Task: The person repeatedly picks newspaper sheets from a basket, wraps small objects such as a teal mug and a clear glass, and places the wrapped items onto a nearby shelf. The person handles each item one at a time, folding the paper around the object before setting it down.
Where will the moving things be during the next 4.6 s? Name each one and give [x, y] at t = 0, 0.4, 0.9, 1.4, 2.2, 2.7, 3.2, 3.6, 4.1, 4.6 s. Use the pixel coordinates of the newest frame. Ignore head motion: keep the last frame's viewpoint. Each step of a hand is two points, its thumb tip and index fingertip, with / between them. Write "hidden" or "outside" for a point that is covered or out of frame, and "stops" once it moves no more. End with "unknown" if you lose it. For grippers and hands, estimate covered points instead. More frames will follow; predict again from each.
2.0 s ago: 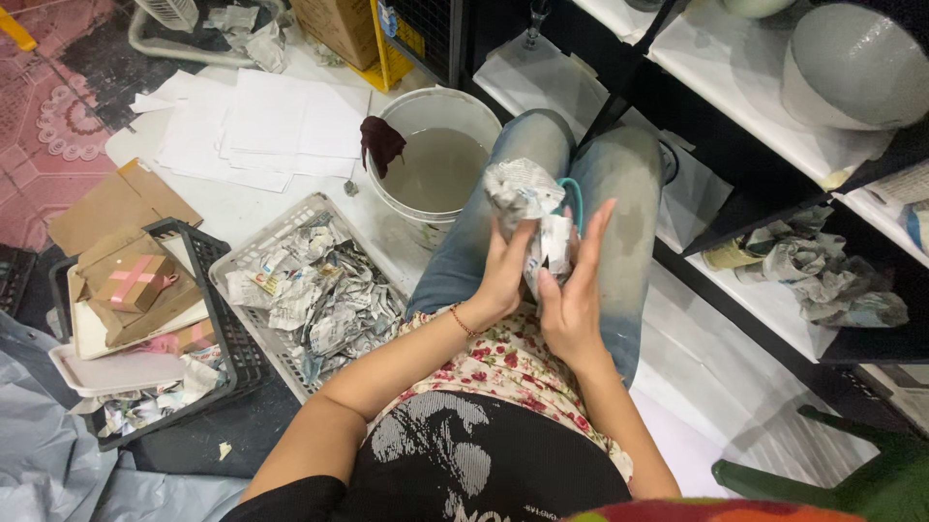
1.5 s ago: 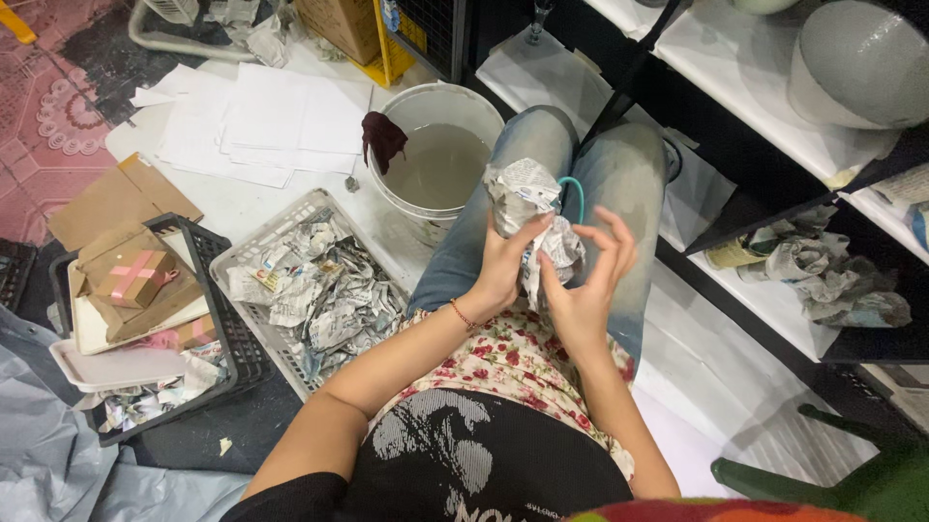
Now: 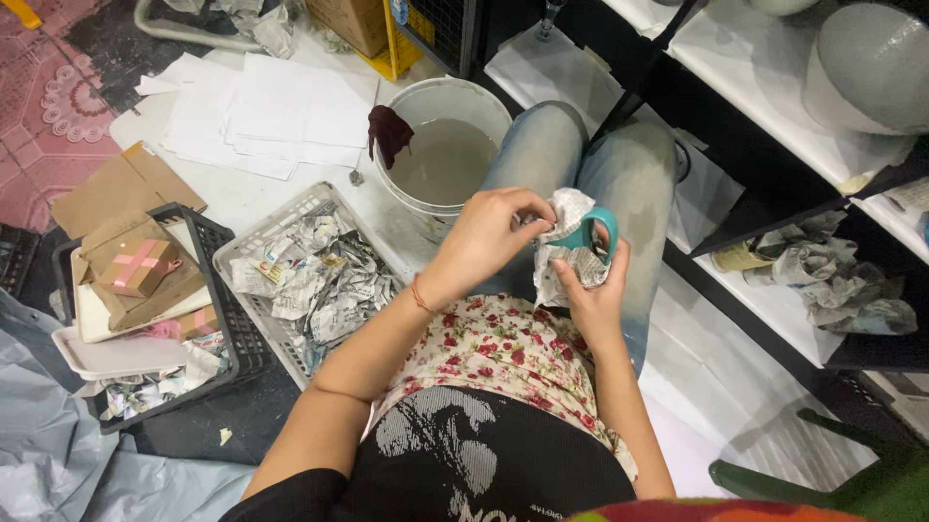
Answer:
teal mug: [586, 235] [566, 242] [551, 224] [399, 218] [389, 239] [391, 236] [401, 223] [504, 180] [535, 254] [508, 262]
crumpled newspaper sheet: [566, 254] [557, 273] [539, 262] [413, 241] [372, 259] [373, 258] [375, 239] [459, 204] [491, 272] [485, 280]
small newspaper scrap: [300, 287] [300, 287] [300, 287] [300, 287] [296, 288] [317, 292] [318, 286] [400, 275] [496, 349] [470, 336]
left hand: [545, 228]/[548, 219] [540, 269]/[544, 248] [516, 258]/[522, 238] [412, 278]/[400, 251] [294, 316]/[288, 304] [318, 301]/[306, 300] [318, 290]/[319, 291] [414, 299]/[417, 283] [482, 366]/[505, 352] [427, 261]/[436, 254]
right hand: [557, 261]/[596, 229] [550, 273]/[574, 237] [536, 261]/[556, 220] [423, 237]/[420, 217] [395, 243]/[397, 224] [396, 241]/[396, 226] [410, 222]/[399, 221] [529, 191]/[501, 178] [547, 271]/[543, 232] [513, 304]/[520, 241]

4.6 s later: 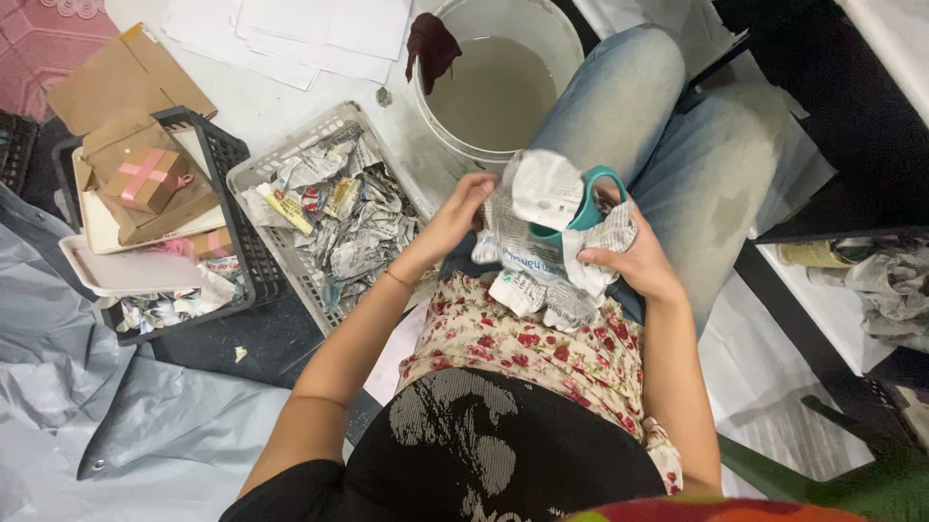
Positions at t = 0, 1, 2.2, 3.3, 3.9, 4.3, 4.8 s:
teal mug: [581, 209] [565, 228] [605, 197] [587, 205] [598, 196] stops
crumpled newspaper sheet: [549, 225] [550, 223] [582, 187] [576, 177] [581, 173] [584, 171] [593, 170]
small newspaper scrap: [540, 297] [540, 297] [558, 252] [580, 243] [593, 240] [591, 240] [598, 234]
left hand: [485, 194]/[493, 188] [530, 233]/[528, 209] [540, 268]/[537, 221] [563, 235]/[577, 210] [589, 245]/[594, 209] [607, 227]/[602, 200] [605, 221]/[602, 201]
right hand: [581, 258]/[598, 186] [558, 264]/[571, 208] [576, 213]/[619, 170] [576, 223]/[617, 160] [618, 217]/[629, 171] [621, 208]/[611, 200] [619, 203]/[612, 206]

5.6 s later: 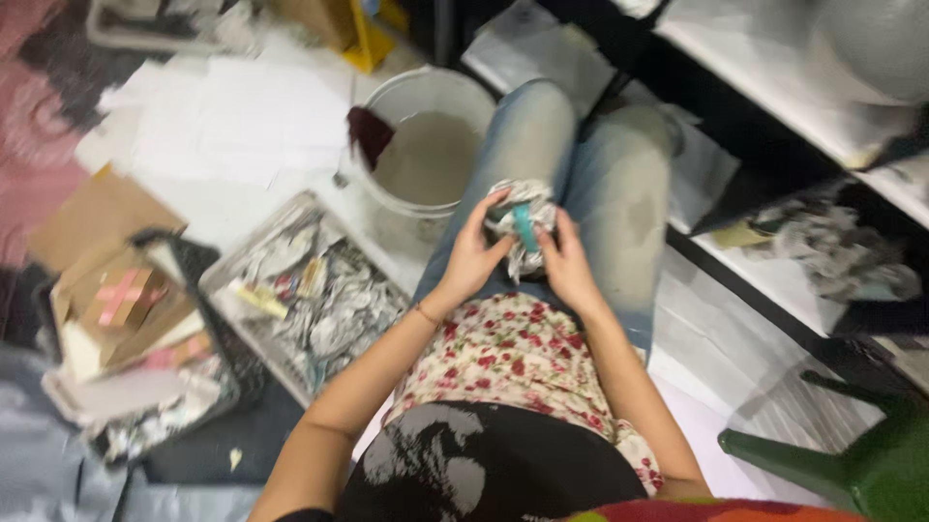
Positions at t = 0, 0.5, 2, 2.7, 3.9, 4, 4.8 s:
teal mug: [524, 226] [601, 259] [830, 303] hidden hidden hidden hidden
crumpled newspaper sheet: [520, 210] [594, 225] [806, 280] [804, 271] stops
small newspaper scrap: [523, 258] [591, 284] hidden hidden hidden hidden hidden
left hand: [515, 238]/[505, 188] [596, 262]/[596, 224] [791, 295]/[787, 261] [758, 312]/[758, 311] [395, 232]/[391, 211] [378, 243]/[372, 228] [297, 329]/[289, 324]
right hand: [539, 228]/[548, 203] [631, 265]/[654, 237] [818, 296]/[824, 287] [792, 337]/[801, 342] [372, 219]/[373, 201] [350, 234]/[347, 223] [360, 290]/[363, 282]

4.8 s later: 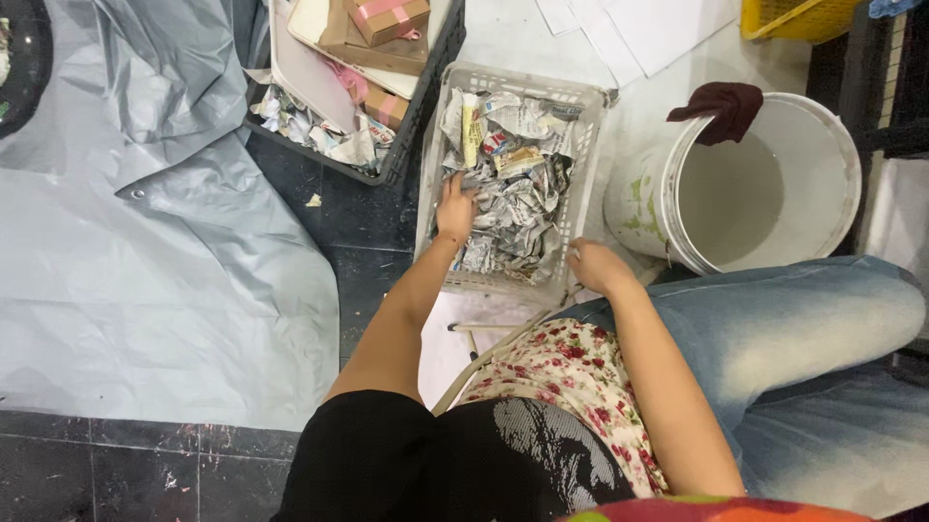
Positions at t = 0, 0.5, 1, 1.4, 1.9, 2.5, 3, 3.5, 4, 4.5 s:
newspaper sheet with blue headline: [493, 203] [486, 188] [530, 183] [613, 207] [747, 288] [898, 383] [903, 404] [897, 401] [922, 489] [908, 508]
left hand: [475, 202]/[474, 191] [477, 185]/[476, 185] [503, 181]/[523, 178] [545, 223]/[554, 160] [632, 281]/[661, 210] [867, 328]/[908, 309] [862, 410]/outside [889, 409]/outside outside outside
right hand: [568, 258]/[570, 247] [557, 248]/[557, 234] [551, 217]/[568, 188] [646, 210]/[648, 202] [854, 320]/[857, 314] outside outside outside outside outside

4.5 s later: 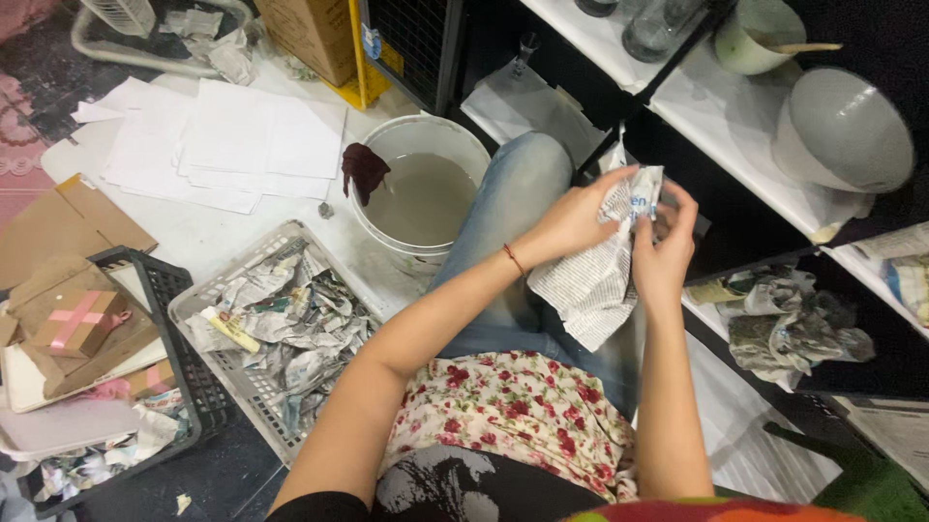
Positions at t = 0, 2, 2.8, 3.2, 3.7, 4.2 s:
newspaper sheet with blue headline: [602, 254] [488, 63] [480, 233] [482, 230] [473, 265] [481, 258]
small clear glass: hidden hidden [541, 257] [538, 255] [540, 259] [551, 238]
left hand: [611, 223]/[634, 164] [526, 104]/[554, 38] [486, 284]/[530, 276] [532, 287]/[513, 277] [537, 231]/[566, 215] [535, 234]/[559, 210]
right hand: [639, 216]/[661, 187] outside [544, 239]/[540, 238] [545, 239]/[545, 241] [542, 234]/[551, 227] [547, 233]/[555, 228]

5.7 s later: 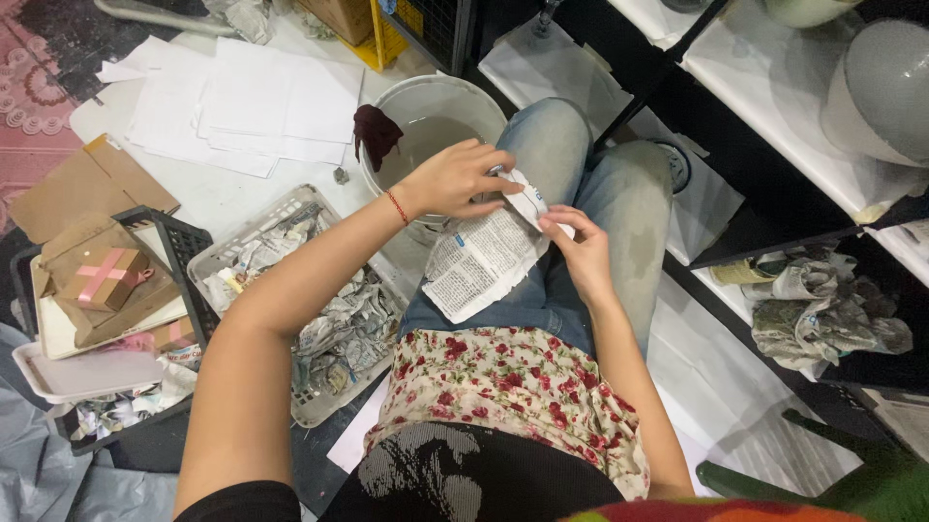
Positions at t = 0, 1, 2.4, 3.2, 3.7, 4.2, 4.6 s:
newspaper sheet with blue headline: [486, 249] [485, 259] [505, 245] [483, 241] [491, 242] [514, 256] [538, 270]
small clear glass: [528, 206] [519, 227] hidden hidden hidden hidden hidden
left hand: [495, 206]/[515, 193] [494, 218]/[502, 201] [490, 229]/[502, 212] [473, 251]/[482, 192] [463, 237]/[469, 216] [490, 252]/[490, 228] [501, 270]/[512, 258]
right hand: [544, 225]/[545, 221] [522, 246]/[537, 228] [516, 250]/[531, 232] [499, 272]/[512, 249] [508, 274]/[521, 259] [528, 282]/[552, 272] [538, 284]/[561, 275]

